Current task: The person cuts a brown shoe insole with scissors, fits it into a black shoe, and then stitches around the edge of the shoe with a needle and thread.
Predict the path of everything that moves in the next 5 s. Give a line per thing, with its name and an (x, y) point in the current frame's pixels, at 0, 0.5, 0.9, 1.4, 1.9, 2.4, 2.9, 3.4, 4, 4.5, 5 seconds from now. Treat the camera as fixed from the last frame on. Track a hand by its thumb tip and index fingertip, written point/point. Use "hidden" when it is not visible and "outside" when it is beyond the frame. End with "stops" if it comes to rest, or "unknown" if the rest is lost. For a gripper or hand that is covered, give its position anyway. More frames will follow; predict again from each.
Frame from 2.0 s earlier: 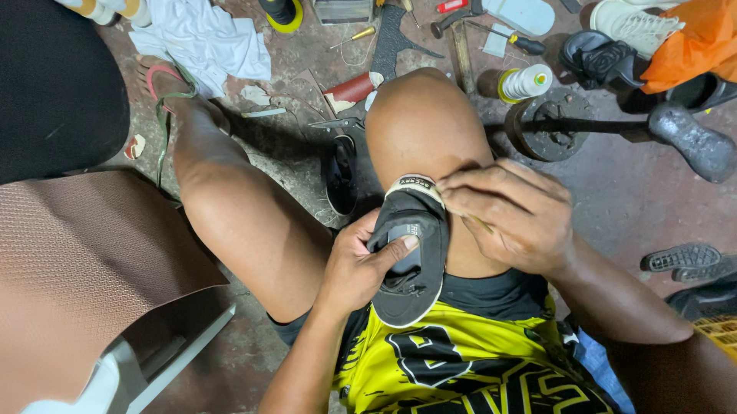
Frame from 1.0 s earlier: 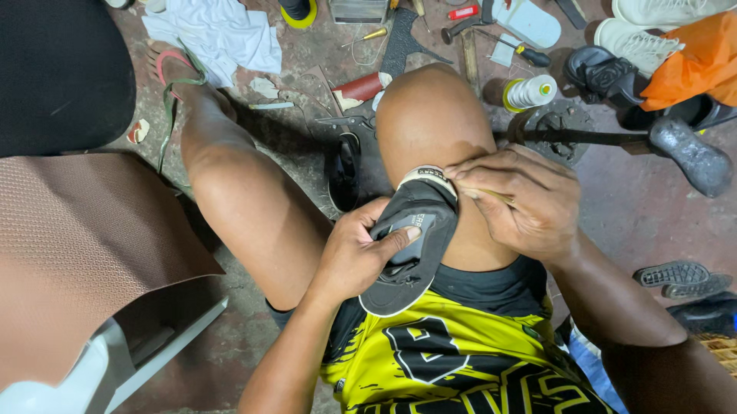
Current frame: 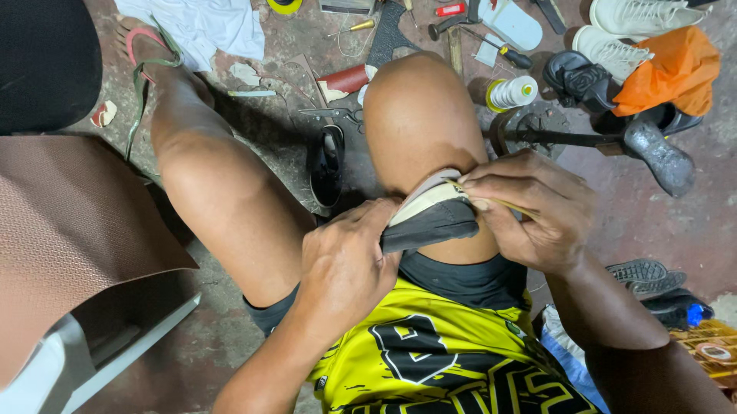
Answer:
black canvas shoe with white sole: (424, 222) (428, 221) (427, 233) (428, 238) (428, 233) (437, 226) (425, 221) (384, 199) (377, 194) (354, 129) (360, 133)
brown shoe insole: (424, 185) (434, 176) (432, 199) (433, 194) (435, 190) (437, 186) (434, 172) hidden hidden (415, 156) (390, 114)
thin wooden marking stick: (501, 202) (519, 187) hidden hidden hidden hidden hidden (561, 204) (443, 169) (495, 133) (443, 161)
left hand: (398, 241)/(403, 207) (402, 231)/(407, 200) (408, 249)/(408, 208) (410, 245)/(411, 208) (414, 246)/(415, 204) (412, 237)/(414, 203) (405, 236)/(407, 199) (390, 192)/(390, 173) (374, 176)/(374, 164) (352, 117)/(350, 99) (355, 124)/(352, 109)
right hand: (473, 189)/(477, 183) (498, 182)/(503, 174) (450, 223)/(442, 209) (451, 230)/(434, 221) (464, 227)/(439, 219) (488, 188)/(473, 188) (485, 195)/(489, 195) (526, 198)/(531, 187) (430, 161)/(427, 146) (473, 131)/(473, 122) (434, 153)/(428, 137)

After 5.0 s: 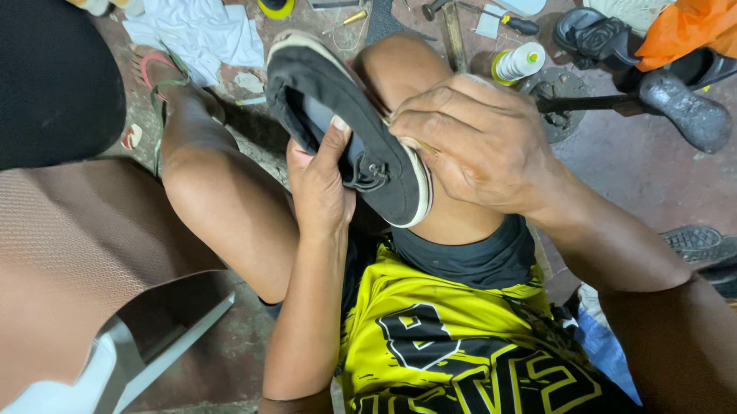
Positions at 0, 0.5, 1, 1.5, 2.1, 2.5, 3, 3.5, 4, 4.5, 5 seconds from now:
black canvas shoe with white sole: (348, 129) (355, 128) (350, 122) (328, 110) (327, 138) (318, 146) (316, 142) (316, 133) (312, 132) (326, 172) (416, 233)
brown shoe insole: (374, 106) (414, 139) (417, 131) (387, 87) (405, 123) (389, 126) (387, 118) (407, 129) (429, 141) (401, 106) (438, 175)
thin wooden marking stick: (417, 144) (459, 195) hidden hidden hidden (482, 134) (471, 156) (481, 194) (454, 167) (453, 118) (443, 164)
left hand: (341, 120)/(338, 107) (346, 113)/(339, 95) (327, 102)/(328, 87) (312, 106)/(315, 83) (387, 167)/(336, 140) (386, 175)/(344, 149) (387, 169)/(335, 146) (386, 162)/(331, 137) (375, 154)/(328, 125) (380, 202)/(350, 163) (425, 225)/(386, 146)
right hand: (410, 138)/(396, 122) (451, 186)/(442, 175) (501, 154)/(485, 143) (419, 163)/(433, 156) (493, 120)/(477, 140) (461, 132)/(453, 128) (449, 160)/(442, 149) (455, 187)/(451, 179) (450, 185)/(433, 164) (411, 170)/(399, 134) (455, 217)/(452, 196)

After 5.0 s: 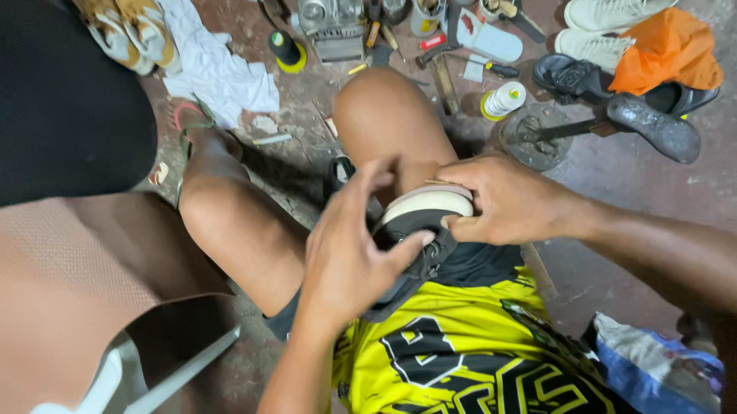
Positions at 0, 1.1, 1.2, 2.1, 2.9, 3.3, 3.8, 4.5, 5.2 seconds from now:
black canvas shoe with white sole: (415, 241) (419, 241) (419, 244) (417, 242) (413, 256) (412, 261) (411, 258) (418, 242) (394, 238)
brown shoe insole: (432, 190) (416, 175) (417, 175) (418, 173) (403, 188) (412, 178) (409, 180) (413, 167) (389, 169)
thin wooden marking stick: (438, 182) (425, 225) (430, 237) (439, 233) hidden hidden hidden hidden (453, 160)
left hand: (420, 232)/(384, 164) (434, 200)/(422, 187) (433, 200)/(419, 187) (427, 200)/(418, 187) (432, 202)/(417, 182) (417, 201)/(419, 168) (422, 199)/(419, 177) (421, 201)/(412, 193) (386, 199)/(385, 183)
right hand: (451, 229)/(447, 210) (451, 168)/(449, 156) (453, 172)/(456, 147) (473, 220)/(471, 207) (410, 220)/(400, 194) (405, 224)/(391, 204) (427, 201)/(407, 195) (451, 168)/(442, 164) (441, 156)/(447, 133)

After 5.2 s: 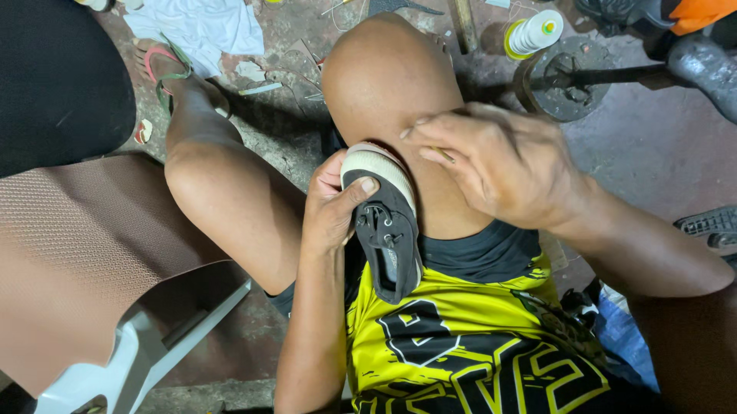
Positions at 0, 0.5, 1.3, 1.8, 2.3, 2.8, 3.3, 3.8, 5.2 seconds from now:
black canvas shoe with white sole: (385, 224) (398, 228) (404, 229) (400, 222) (376, 205) (367, 191) (373, 200) (370, 197) (372, 189)
brown shoe insole: (378, 147) (386, 147) (377, 148) (384, 132) (329, 118) (377, 141) (310, 117) (334, 116) (310, 109)
left hand: (375, 182)/(374, 162) (393, 184)/(387, 172) (401, 180)/(395, 169) (391, 175)/(385, 165) (343, 158)/(340, 136) (319, 149)/(318, 123) (325, 153)/(324, 129) (328, 153)/(318, 127) (334, 146)/(322, 129)
right hand: (430, 146)/(434, 124) (421, 166)/(422, 154) (402, 164)/(383, 153) (423, 159)/(406, 154) (381, 158)/(371, 139) (429, 140)/(422, 137) (362, 145)/(352, 134) (419, 185)/(407, 182) (449, 219)/(422, 209)

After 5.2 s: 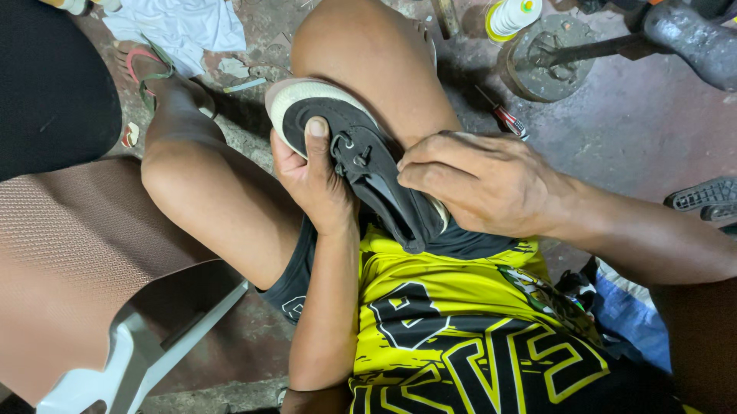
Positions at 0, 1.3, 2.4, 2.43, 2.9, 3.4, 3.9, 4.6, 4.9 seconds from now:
black canvas shoe with white sole: (359, 167) (342, 174) (280, 178) stops
brown shoe insole: (288, 87) (368, 153) (307, 115) (306, 114) (305, 119) (139, 74) (122, 36) outside (194, 4)
black-handled metal scissors: (320, 82) (320, 82) (320, 82) (320, 82) (320, 82) (320, 82) (320, 82) (318, 28) (317, 37)
left hand: (315, 123)/(303, 108) (266, 132)/(283, 97) (218, 178)/(220, 145) (222, 177)/(225, 142) (281, 130)/(287, 117) (117, 90)/(134, 82) (149, 42)/(116, 36) (148, 11)/(143, 1) (178, 19)/(172, 7)
right hand: (435, 185)/(406, 175) (442, 179)/(422, 165) (361, 130)/(360, 139) (360, 130)/(358, 139) (375, 116)/(351, 115) outside outside (382, 86)/(372, 83) (377, 91)/(376, 79)

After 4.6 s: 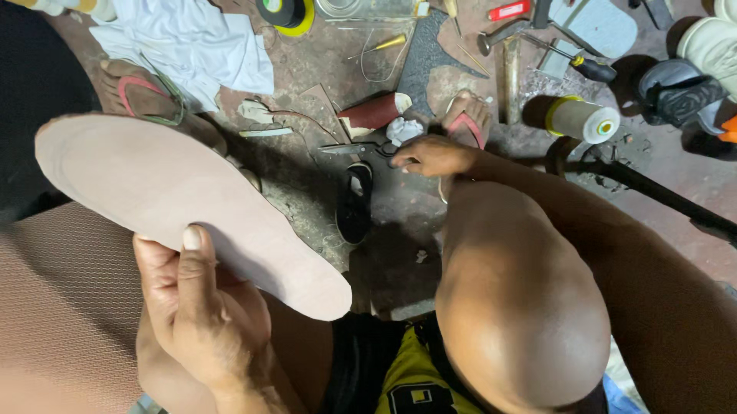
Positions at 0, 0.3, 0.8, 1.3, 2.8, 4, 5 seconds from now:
brown shoe insole: (193, 207) (248, 205) (275, 235) (306, 322) outside outside outside
black-handled metal scissors: (363, 148) (366, 150) (386, 162) (444, 103) (405, 315) (422, 307) (422, 293)
left hand: (193, 239)/(184, 218) (228, 229)/(218, 207) (236, 230)/(237, 208) (260, 313)/(258, 293) outside outside outside
right hand: (404, 171)/(393, 163) (396, 170)/(396, 156) (415, 186)/(416, 186) (458, 155)/(451, 145) outside outside/(451, 413) outside/(451, 404)

